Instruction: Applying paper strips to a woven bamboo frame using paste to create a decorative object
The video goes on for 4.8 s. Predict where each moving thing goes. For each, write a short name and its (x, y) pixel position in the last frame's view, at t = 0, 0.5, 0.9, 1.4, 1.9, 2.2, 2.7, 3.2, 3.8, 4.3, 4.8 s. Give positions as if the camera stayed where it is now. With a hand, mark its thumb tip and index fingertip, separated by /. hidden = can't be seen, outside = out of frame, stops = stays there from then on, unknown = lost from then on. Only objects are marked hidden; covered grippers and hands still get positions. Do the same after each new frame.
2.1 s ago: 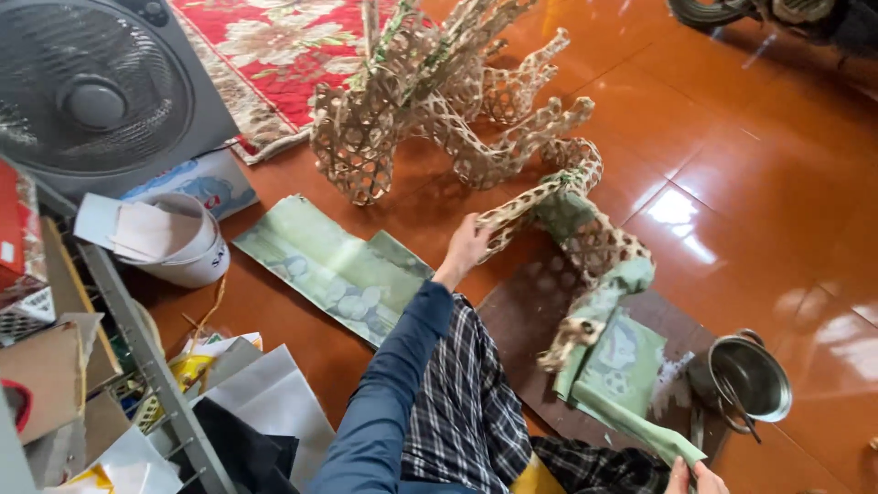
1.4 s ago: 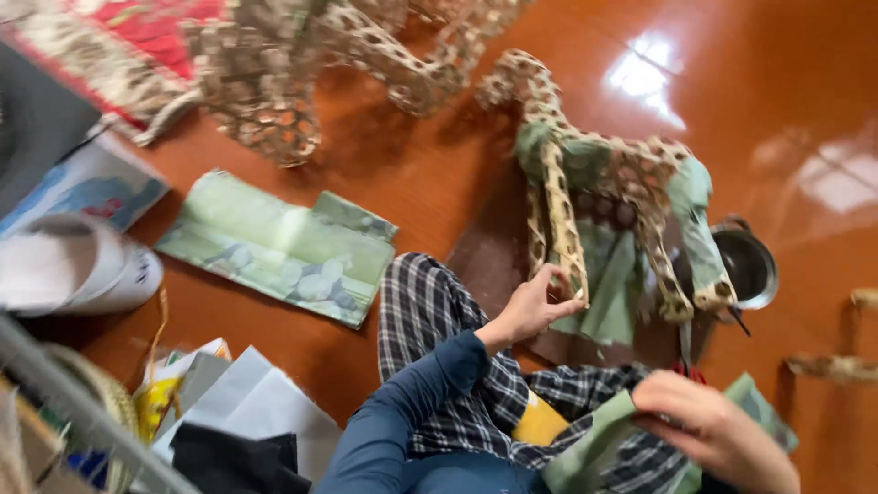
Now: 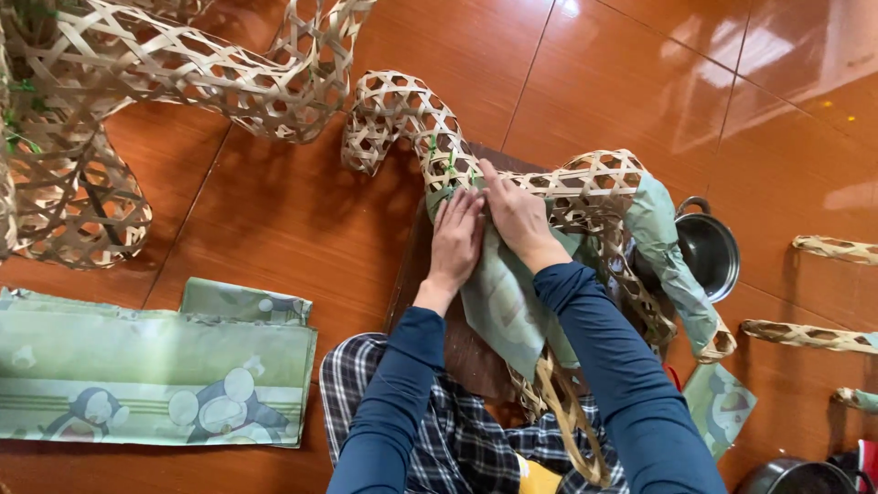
green cartoon-print paper sheet: (505, 295) (497, 299) (493, 310) (500, 300) (501, 292) (501, 289) (502, 284) (483, 262) (481, 244) (489, 282) (524, 246)
left hand: (485, 217)/(485, 194) (481, 224)/(489, 197) (480, 223)/(491, 194) (489, 242)/(468, 216) (502, 242)/(461, 209) (500, 239)/(459, 205) (495, 237)/(455, 204) (473, 250)/(451, 241) (467, 275)/(453, 260) (480, 222)/(482, 240) (497, 348)/(486, 325)
right hand: (487, 190)/(480, 157) (465, 268)/(488, 228) (476, 266)/(482, 252) (487, 251)/(484, 252) (556, 319)/(540, 326) (521, 294)/(530, 267) (526, 274)/(512, 274) (502, 269)/(496, 236) (500, 315)/(508, 271) (504, 347)/(510, 308) (558, 311)/(528, 282)

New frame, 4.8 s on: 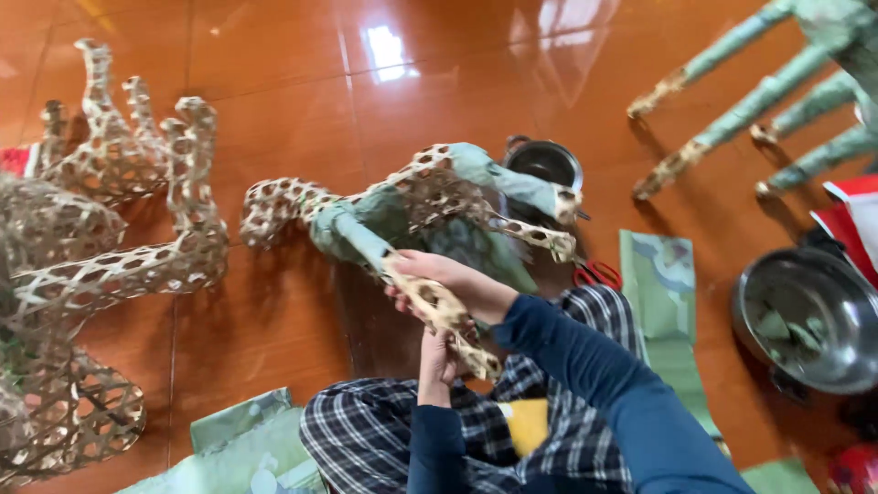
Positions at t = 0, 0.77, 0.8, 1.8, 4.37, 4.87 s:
small woven bamboo horse frame: (391, 199) (274, 188) (279, 197) (309, 224) (309, 217) (316, 227)
green cartoon-print paper sheet: (359, 236) (407, 273) stops
green cartoon-print paper sheet: (480, 254) (480, 254) (480, 254) (470, 270) (452, 281) (452, 281)
dark paste-spreading sticks: (568, 198) (568, 198) (568, 198) (568, 198) (506, 281) (609, 187)
left hand: (450, 321)/(438, 310) (402, 293)/(368, 265) (396, 290)/(369, 265) (460, 327)/(446, 308) (420, 320)/(430, 299) (450, 310)/(457, 317)
right hand: (398, 262)/(391, 257) (520, 296)/(515, 285) (516, 298)/(511, 288) (480, 329)/(480, 325) (509, 296)/(522, 327) (611, 204)/(615, 196)

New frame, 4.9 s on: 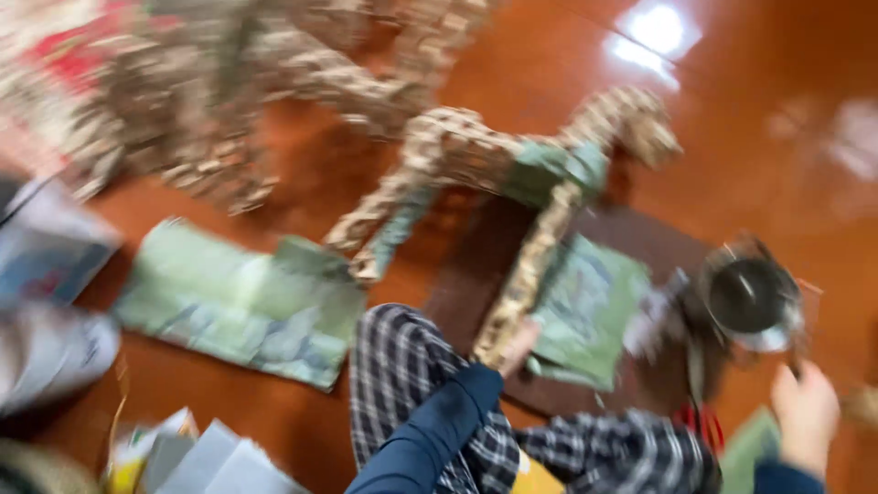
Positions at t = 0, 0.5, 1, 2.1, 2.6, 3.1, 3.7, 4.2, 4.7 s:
green cartoon-print paper sheet: (590, 309) (616, 309) (617, 305) (618, 315) (607, 321) (616, 320) (627, 313) (641, 320) (641, 319)
dark paste-spreading sticks: (796, 350) (720, 315) (591, 323) (543, 382) (635, 328) (731, 336) (723, 334) stops
left hand: (539, 315)/(537, 325) (523, 312)/(523, 310) (522, 315)/(525, 314) (524, 319)/(526, 320) (518, 328)/(523, 324) (518, 325)/(522, 321) (528, 343)/(519, 328) (533, 343)/(525, 332) (545, 344)/(533, 332)
right hand: (783, 367)/(794, 363) (720, 330)/(720, 342) (610, 367)/(613, 351) (550, 455)/(556, 418) (613, 364)/(626, 338) (736, 343)/(724, 337) (637, 323)/(642, 307) (539, 379)/(559, 339) (563, 360)/(564, 359)

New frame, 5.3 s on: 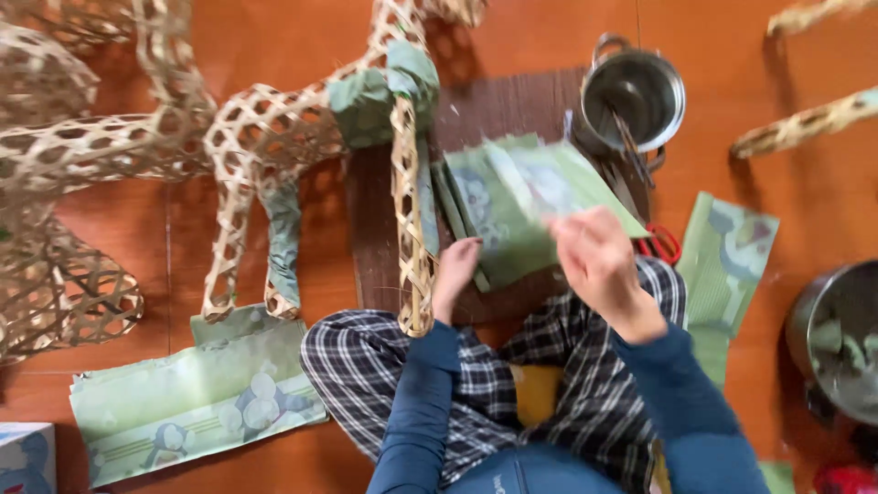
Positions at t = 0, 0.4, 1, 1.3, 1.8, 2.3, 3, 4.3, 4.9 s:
small woven bamboo horse frame: (322, 121) (347, 124) (353, 116) (353, 116) (353, 116) (348, 119) (348, 133) (350, 112) (343, 107)
green cartoon-print paper sheet: (562, 192) (462, 375) (415, 190) (414, 152) (413, 154) (402, 156) (420, 174) (437, 155) (413, 115)
left hand: (480, 251)/(485, 245) (440, 209)/(445, 195) (374, 165)/(370, 144) (374, 143)/(368, 130) (393, 159)/(388, 151) (396, 164)/(391, 161) (444, 137)/(421, 124) (439, 118)/(416, 89) (409, 190)/(436, 204)
right hand: (552, 228)/(550, 232) (538, 347)/(496, 366) (440, 98)/(427, 74) (433, 77)/(432, 49) (423, 84)/(429, 82) (390, 116)/(422, 81) (413, 157)/(450, 112) (457, 158)/(444, 181) (388, 177)/(399, 158)

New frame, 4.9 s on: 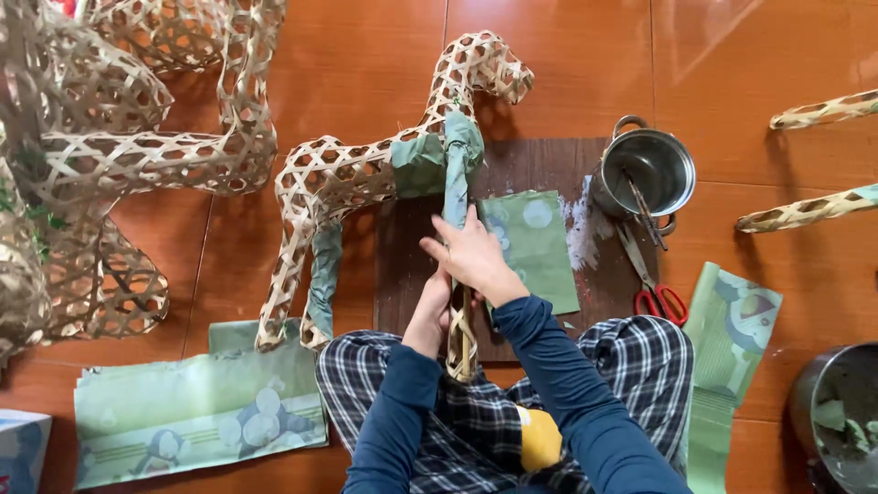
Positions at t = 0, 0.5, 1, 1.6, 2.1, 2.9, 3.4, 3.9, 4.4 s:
small woven bamboo horse frame: (384, 167) (374, 169) (359, 161) (441, 110) (459, 74) stops
green cartoon-print paper sheet: (457, 185) (443, 173) (559, 90) stops
green cartoon-print paper sheet: (532, 250) (532, 250) (532, 250) (532, 250) (532, 250) (500, 230) (517, 230) (512, 225) (488, 220)
dark paste-spreading sticks: (645, 210) (645, 210) (645, 210) (645, 210) (645, 210) (645, 210) (642, 187) (624, 197) (485, 251)
left hand: (438, 251)/(462, 266) (430, 189)/(451, 194) (385, 250)/(372, 233) (369, 258)/(353, 249) (460, 282)/(456, 276) (497, 278)/(493, 275) (477, 275)/(479, 270) (475, 272)/(467, 268) (469, 269)/(461, 269)
right hand: (423, 241)/(433, 221) (421, 213)/(435, 184) (470, 218)/(471, 194) (638, 200)/(603, 180) (508, 282)/(512, 267) (485, 301)/(485, 272) (642, 175)/(648, 187) (630, 187)/(629, 193) (534, 288)/(512, 258)

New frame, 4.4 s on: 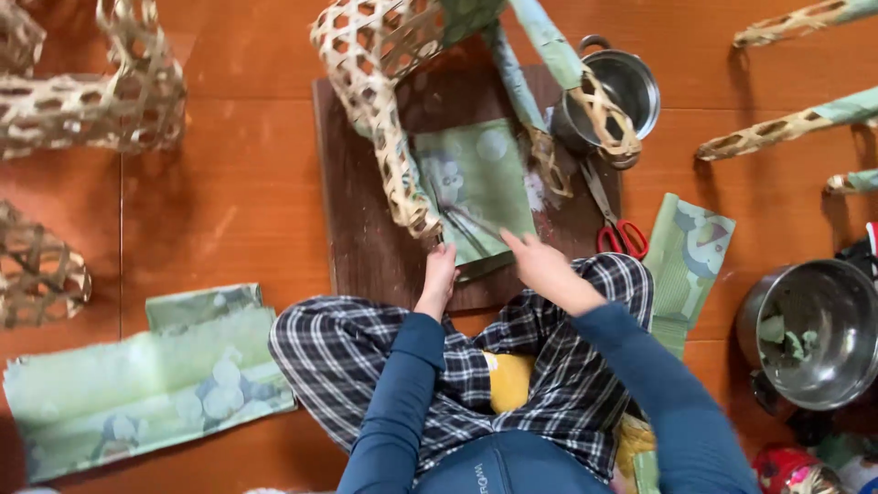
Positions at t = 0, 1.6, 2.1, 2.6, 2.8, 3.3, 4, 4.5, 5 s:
green cartoon-print paper sheet: (475, 189) (503, 231) (491, 224) (488, 224) (494, 221) (493, 204) (495, 184) stops
dark paste-spreading sticks: (473, 222) hidden hidden hidden hidden (501, 202) (609, 117) (616, 105) (621, 128)
left hand: (454, 241)/(443, 241) (482, 275)/(478, 256) (475, 267)/(476, 260) (471, 262)/(472, 256) (471, 258)/(471, 254) (468, 266)/(462, 264) (447, 240)/(444, 239) (453, 244)/(451, 246) (451, 238)/(446, 240)

